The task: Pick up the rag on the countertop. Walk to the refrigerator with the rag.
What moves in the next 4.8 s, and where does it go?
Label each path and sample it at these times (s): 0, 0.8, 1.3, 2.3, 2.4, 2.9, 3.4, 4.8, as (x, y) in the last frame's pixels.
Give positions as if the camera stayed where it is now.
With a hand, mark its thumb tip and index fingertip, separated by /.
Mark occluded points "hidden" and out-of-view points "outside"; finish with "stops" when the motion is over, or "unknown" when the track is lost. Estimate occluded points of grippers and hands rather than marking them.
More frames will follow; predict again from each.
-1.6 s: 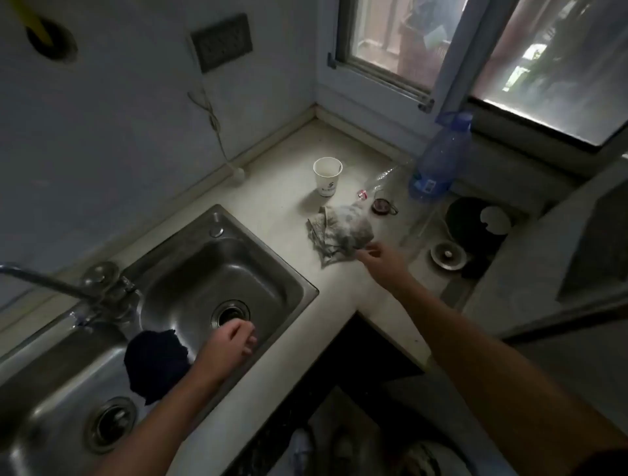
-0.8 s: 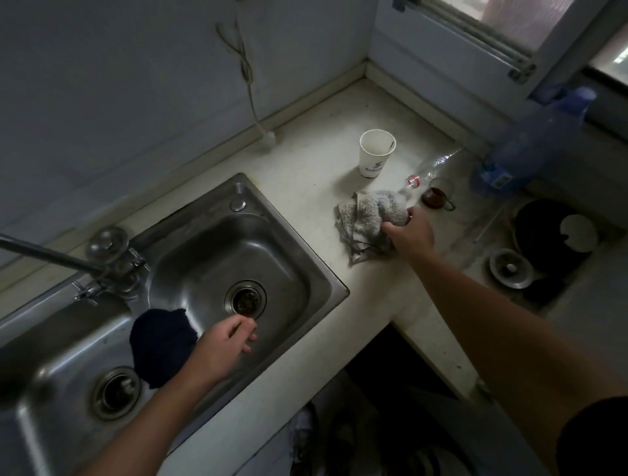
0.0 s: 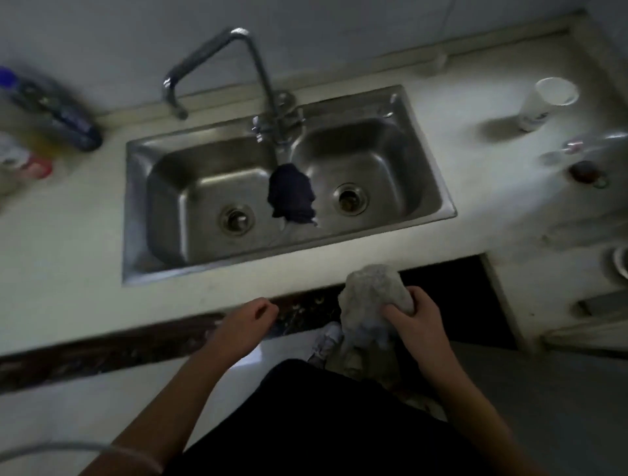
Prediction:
grey-beige rag: (373, 304) (69, 454) outside outside outside outside outside outside
left hand: (275, 306)/(271, 323) outside outside outside outside outside outside outside
right hand: (385, 309)/(389, 302) (91, 442)/(88, 428) outside outside outside outside outside outside

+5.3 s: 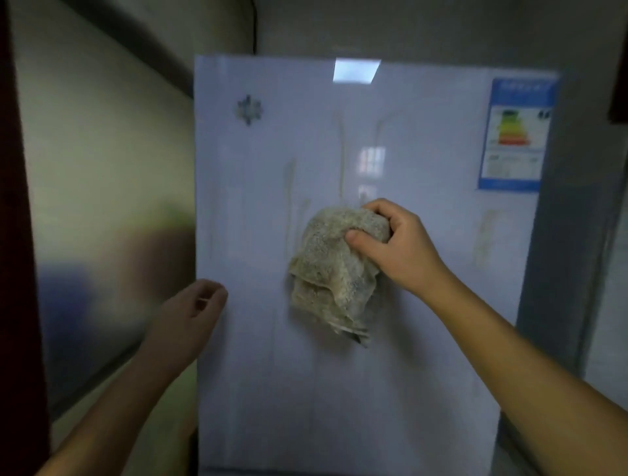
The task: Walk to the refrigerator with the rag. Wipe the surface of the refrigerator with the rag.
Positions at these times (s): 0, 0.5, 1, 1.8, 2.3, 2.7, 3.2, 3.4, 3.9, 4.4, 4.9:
grey-beige rag: (337, 268) (315, 163) (306, 184) (293, 199) (285, 204) (282, 207) (261, 132) (232, 128) (224, 141) (294, 153) (332, 154)
left hand: (226, 291)/(228, 299) (236, 203)/(230, 190) (241, 216)/(233, 198) (241, 221)/(233, 199) (237, 231)/(231, 204) (234, 235)/(227, 203) (235, 235)/(226, 200) (236, 235)/(228, 201) (235, 243)/(228, 212) (239, 238)/(232, 209) (256, 220)/(249, 189)
right hand: (347, 233)/(357, 227) (326, 126)/(335, 106) (324, 145)/(318, 135) (302, 187)/(313, 153) (289, 203)/(296, 163) (287, 202)/(287, 167) (263, 122)/(266, 87) (232, 120)/(232, 86) (226, 131)/(226, 98) (299, 144)/(299, 109) (338, 146)/(345, 112)

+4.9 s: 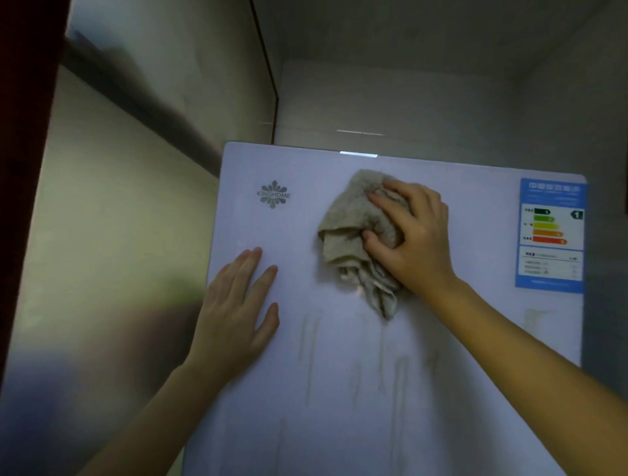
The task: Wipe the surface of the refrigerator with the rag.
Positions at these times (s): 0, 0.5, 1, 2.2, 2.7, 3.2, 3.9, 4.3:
grey-beige rag: (359, 236) (386, 276) (404, 295) (490, 335) (507, 384) (518, 384) (526, 353) (460, 399)
right hand: (366, 228)/(374, 195) (391, 269)/(394, 232) (410, 287)/(411, 250) (496, 332)/(503, 291) (512, 380)/(525, 338) (524, 377)/(540, 337) (532, 345)/(555, 307) (461, 394)/(458, 351)

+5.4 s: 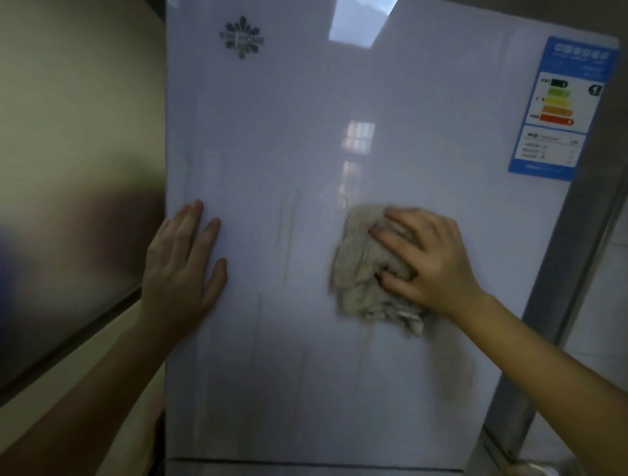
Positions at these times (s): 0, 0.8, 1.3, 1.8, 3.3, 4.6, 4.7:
grey-beige rag: (369, 266) (327, 296) (324, 288) (293, 287) (249, 216) (231, 245) (245, 277)
left hand: (220, 254)/(207, 216) (222, 256)/(209, 215) (222, 257)/(209, 216) (220, 267)/(209, 231) (212, 294)/(200, 260) (221, 317)/(209, 282) (220, 319)/(208, 285)
right hand: (376, 258)/(379, 221) (335, 287)/(325, 257) (332, 277)/(323, 248) (301, 279)/(291, 249) (258, 201)/(254, 169) (244, 232)/(237, 201) (255, 267)/(247, 238)

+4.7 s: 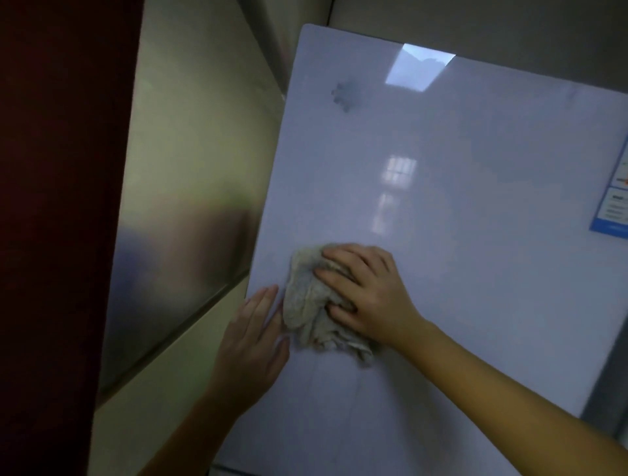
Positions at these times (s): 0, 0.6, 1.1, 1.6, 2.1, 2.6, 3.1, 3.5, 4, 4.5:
grey-beige rag: (318, 299) (295, 245) (335, 289) (328, 379) (340, 404) (381, 423) (398, 407) (398, 405) (397, 410) (440, 406)
left hand: (287, 335)/(280, 301) (269, 374)/(268, 339) (267, 374)/(267, 341) (274, 346)/(273, 315) (285, 351)/(283, 317) (308, 369)/(307, 335) (310, 365)/(305, 332) (312, 367)/(306, 332) (317, 364)/(311, 330) (372, 355)/(372, 319)
right hand: (328, 291)/(324, 263) (305, 238)/(306, 208) (347, 282)/(349, 252) (338, 370)/(333, 342) (348, 395)/(347, 366) (386, 417)/(390, 387) (404, 400)/(411, 372) (405, 398)/(411, 372) (402, 405)/(406, 374) (448, 402)/(452, 372)

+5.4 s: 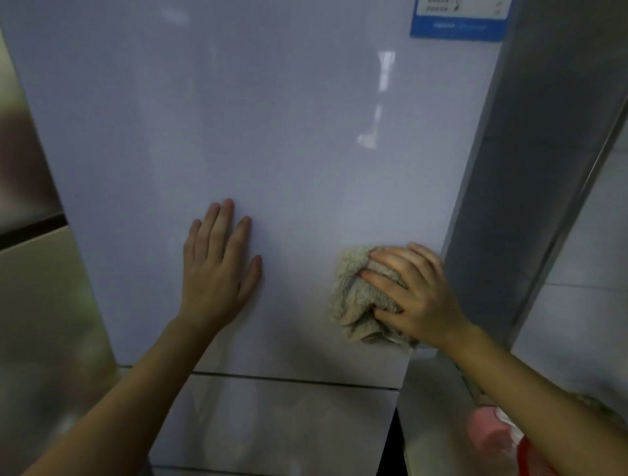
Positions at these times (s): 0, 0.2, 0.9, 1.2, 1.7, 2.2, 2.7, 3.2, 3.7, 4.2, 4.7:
grey-beige rag: (368, 294) (388, 279) (372, 234) (326, 312) (266, 262) (221, 260) (220, 316) (219, 276) (217, 278) (213, 288) (208, 297)
left hand: (255, 252)/(239, 215) (255, 250)/(238, 215) (253, 251)/(236, 213) (252, 251)/(237, 214) (159, 258)/(140, 225) (133, 263)/(120, 230) (136, 268)/(122, 232) (128, 282)/(119, 248) (132, 286)/(121, 252) (128, 292)/(118, 256) (132, 297)/(120, 262)
right hand: (368, 294)/(366, 262) (391, 273)/(393, 241) (381, 226)/(387, 190) (328, 307)/(318, 281) (273, 249)/(270, 223) (232, 252)/(229, 221) (229, 309)/(220, 286) (230, 270)/(232, 241) (213, 287)/(230, 245) (217, 290)/(224, 257) (214, 289)/(209, 261)

